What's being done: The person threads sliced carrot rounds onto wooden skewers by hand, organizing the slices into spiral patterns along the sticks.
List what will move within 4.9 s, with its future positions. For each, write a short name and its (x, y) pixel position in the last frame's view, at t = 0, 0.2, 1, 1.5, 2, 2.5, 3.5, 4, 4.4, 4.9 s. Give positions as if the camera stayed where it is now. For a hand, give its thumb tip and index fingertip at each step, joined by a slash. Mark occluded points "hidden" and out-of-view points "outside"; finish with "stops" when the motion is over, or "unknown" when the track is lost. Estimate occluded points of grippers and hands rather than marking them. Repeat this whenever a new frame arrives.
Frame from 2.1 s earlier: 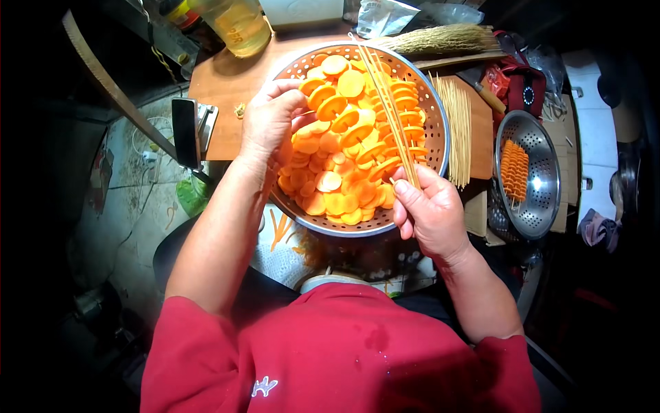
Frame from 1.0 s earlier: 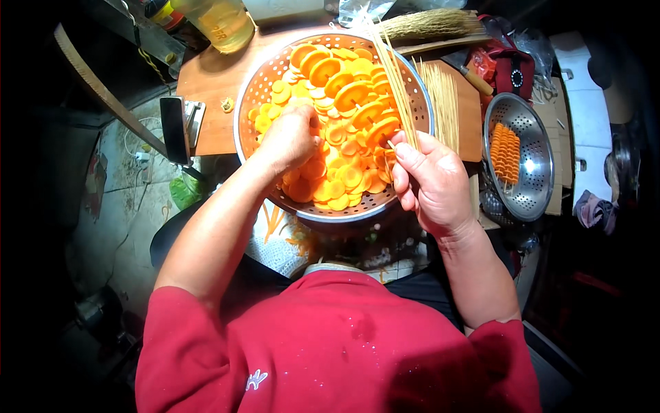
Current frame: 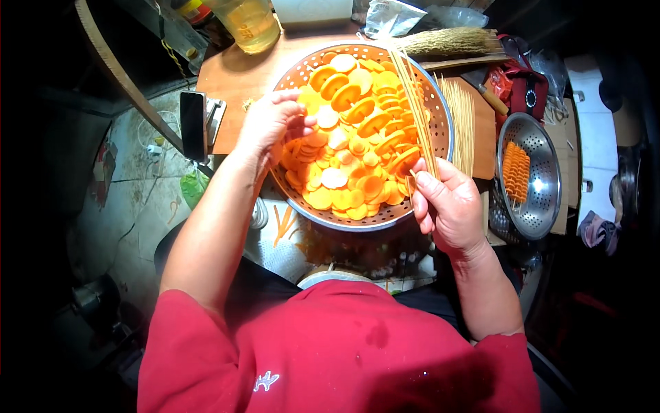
small bunch of bare wooden skewers: (415, 106) (415, 110) (411, 115) (399, 115) (394, 122) (392, 122) (457, 143) (448, 121) (387, 146) (374, 137)
skewer threaded with carrot rounds: (367, 118) (370, 121) (372, 132) (353, 135) (349, 134) (351, 134) (441, 129) stops
skewer threaded with carrot rounds: hidden hidden hidden hidden hidden hidden hidden hidden (372, 150) (359, 150)
round carrot slice: (333, 86) (335, 89) (332, 95) (319, 104) (322, 108) (323, 107) hidden hidden hidden hidden
round carrot slice: (321, 77) (324, 80) (321, 87) (306, 94) (310, 99) (312, 97) hidden hidden hidden hidden
round carrot slice: hidden hidden hidden (290, 82) (299, 87) (303, 89) hidden hidden hidden hidden
left hand: (302, 106)/(301, 97) (323, 122)/(320, 111) (333, 177)/(328, 171) (287, 86)/(281, 77) (292, 92)/(290, 85) (293, 91)/(294, 87) (305, 96)/(302, 86) (324, 122)/(310, 111) (326, 108)/(320, 103) (315, 106)/(309, 103)
right hand: (422, 173)/(411, 169) (424, 174)/(411, 171) (421, 177)/(408, 174) (415, 185)/(403, 183) (407, 190)/(398, 186) (405, 192)/(397, 188) (449, 185)/(440, 181) (456, 183)/(445, 179) (407, 189)/(397, 185) (395, 183)/(391, 185)

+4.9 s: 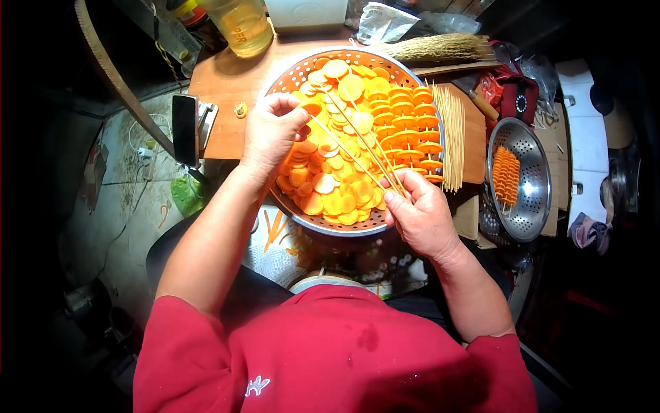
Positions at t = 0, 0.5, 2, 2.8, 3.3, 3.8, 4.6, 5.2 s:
small bunch of bare wooden skewers: (366, 142) (373, 140) (392, 145) (383, 140) (385, 138) (388, 131) (379, 133) (383, 139)
skewer threaded with carrot rounds: (351, 155) (358, 157) (368, 157) (369, 155) (371, 155) (364, 150) (354, 155) (355, 159)
round carrot slice: (309, 109) (318, 110) (322, 116) (374, 160) (378, 167) (382, 177) (382, 184) (382, 187)
round carrot slice: hidden hidden hidden hidden hidden (315, 139) (299, 101) (316, 111)
left hand: (308, 111)/(302, 108) (316, 119)/(313, 110) (318, 103)/(328, 104) (359, 170)/(369, 159) (366, 177)/(371, 164) (311, 141)/(314, 119) (302, 106)/(295, 97) (314, 118)/(309, 111)
right hand: (386, 188)/(382, 190) (392, 193)/(386, 194) (413, 193)/(406, 191) (392, 191)/(387, 190) (390, 186)/(384, 187) (395, 189)/(387, 190) (395, 196)/(387, 198) (393, 197)/(386, 196)

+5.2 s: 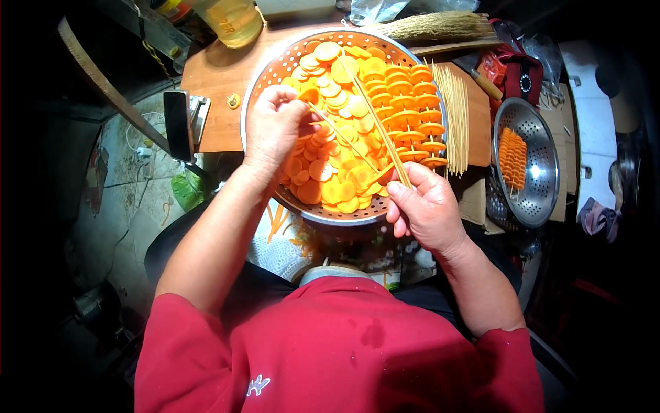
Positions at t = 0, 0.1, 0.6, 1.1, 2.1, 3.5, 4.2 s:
small bunch of bare wooden skewers: (378, 122) (380, 120) (378, 114) (403, 101) (397, 102) (381, 119) (380, 122)
skewer threaded with carrot rounds: (351, 144) (353, 140) (357, 136) (375, 118) (362, 115) (350, 135) (351, 139)
round carrot slice: (381, 172) (379, 167) (379, 160) (397, 150) (393, 152) (382, 167) (380, 169)
round carrot slice: (307, 96) (316, 103) (365, 144) (384, 132) (378, 135) (367, 153) (366, 155)
left hand: (305, 104)/(300, 97) (339, 128)/(332, 121) (363, 154)/(356, 148) (291, 105)/(291, 94) (300, 110)/(299, 107) (290, 88)/(288, 83) (302, 93)/(297, 88)
right hand: (392, 183)/(385, 182) (391, 179)/(383, 180) (389, 175)/(383, 175) (409, 162)/(397, 159) (405, 164)/(393, 162) (396, 178)/(387, 176) (394, 183)/(385, 184)

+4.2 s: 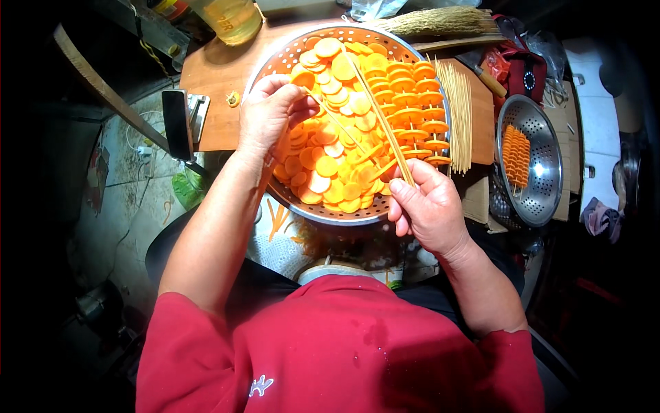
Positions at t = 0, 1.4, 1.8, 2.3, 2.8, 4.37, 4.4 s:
small bunch of bare wooden skewers: (383, 120) (388, 106) (390, 106) (416, 97) (403, 100) (385, 112) (385, 112)
skewer threaded with carrot rounds: (353, 137) (364, 131) (365, 133) (389, 113) (375, 116) (362, 133) (362, 133)
round carrot slice: (383, 168) (384, 155) (384, 156) (404, 142) (395, 149) (382, 163) (383, 162)
round carrot slice: (368, 154) (373, 139) (371, 139) hidden hidden hidden hidden
round carrot slice: (302, 80) hidden (361, 123) (386, 105) (372, 115) (358, 131) (358, 130)
left hand: (302, 90)/(296, 85) (356, 131)/(350, 123) (359, 129)/(350, 117) (322, 107)/(330, 99) (325, 133)/(316, 130) (341, 123)/(339, 115) (341, 122)/(339, 114)
right hand: (397, 182)/(387, 184) (394, 170)/(390, 170) (395, 171)/(387, 168) (413, 157)/(403, 160) (410, 159)/(398, 159) (395, 172)/(386, 171) (395, 172)/(386, 170)

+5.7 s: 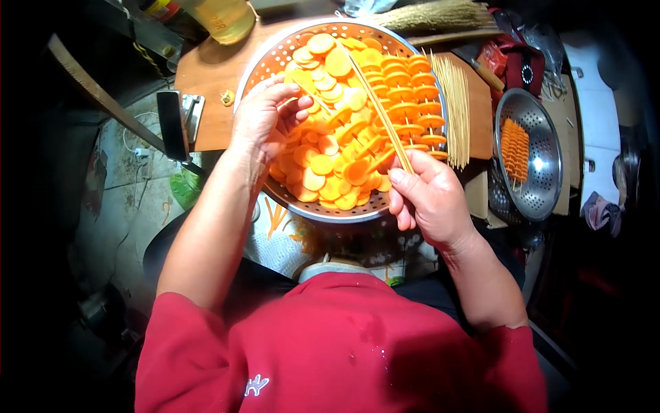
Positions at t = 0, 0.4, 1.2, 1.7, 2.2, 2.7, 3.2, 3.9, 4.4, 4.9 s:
small bunch of bare wooden skewers: (382, 112) (376, 112) (380, 105) (394, 96) (386, 100) (383, 100) (374, 116) (372, 110) (372, 107) (386, 100)
skewer threaded with carrot rounds: (351, 130) (344, 131) (355, 126) (367, 118) (358, 123) (357, 124) (343, 135) (342, 135) (345, 132) (357, 123)
round carrot slice: (381, 160) (379, 165) (379, 160) (389, 149) (383, 153) (383, 154) (377, 166) (374, 168) (373, 164) (383, 154)
round carrot slice: (300, 81) (285, 76) (331, 98) (343, 89) (333, 95) (331, 97) (317, 113) (319, 111) (321, 105) (331, 96)
round carrot slice: hidden hidden hidden hidden hidden hidden (283, 82) (295, 82) (313, 91) (321, 86)
left hand: (296, 85)/(289, 80) (285, 84)/(278, 75) (324, 105)/(318, 99) (317, 143)/(316, 137) (317, 146)/(318, 139) (311, 185)/(310, 170) (282, 89)/(276, 77) (290, 91)/(284, 83) (304, 99)/(300, 89) (326, 188)/(322, 175)
right hand: (396, 170)/(387, 171) (396, 175)/(387, 179) (392, 170)/(381, 163) (405, 161)/(393, 161) (397, 164)/(385, 159) (397, 165)/(387, 162) (392, 179)/(381, 180) (389, 179)/(381, 184) (386, 176)/(379, 178) (400, 165)/(387, 164)

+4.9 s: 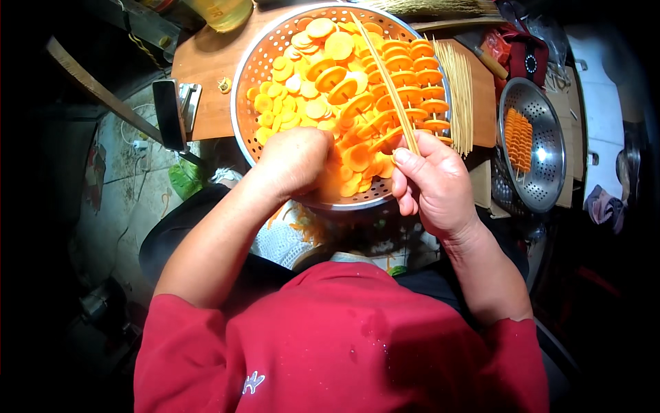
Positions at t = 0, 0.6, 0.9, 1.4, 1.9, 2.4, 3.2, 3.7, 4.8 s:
small bunch of bare wooden skewers: (388, 83) (384, 87) (384, 84) (386, 85) (376, 95) (374, 93) (395, 80) (391, 81) (379, 94)
skewer threaded with carrot rounds: (358, 106) (352, 111) (352, 111) (352, 109) (344, 118) (343, 118) (362, 101) (358, 105) (342, 113)
round carrot slice: (386, 138) (383, 144) (384, 144) (386, 142) (381, 152) (380, 154) (391, 137) (390, 141) (381, 152)
round carrot slice: (331, 78) (327, 84) (326, 85) (328, 84) (317, 97) (317, 98) hidden hidden hidden
round carrot slice: (321, 68) (315, 74) (315, 74) (317, 74) (305, 86) (305, 87) hidden hidden hidden
round carrot slice: hidden hidden hidden hidden (280, 66) (284, 65) (313, 54) (311, 61) (299, 76)
left hand: (326, 175)/(322, 162) (329, 176)/(329, 162) (335, 181)/(331, 171) (336, 175)/(331, 165) (276, 72)/(272, 65) (279, 72)/(271, 65) (288, 75)/(288, 67) (313, 112)/(303, 114) (283, 70)/(283, 66)
right hand: (403, 150)/(389, 149) (401, 156)/(391, 159) (400, 157)/(392, 159) (401, 155)/(395, 158) (397, 165)/(387, 167) (393, 167)/(384, 167) (405, 149)/(395, 147) (406, 153)/(396, 152) (394, 167)/(388, 167)

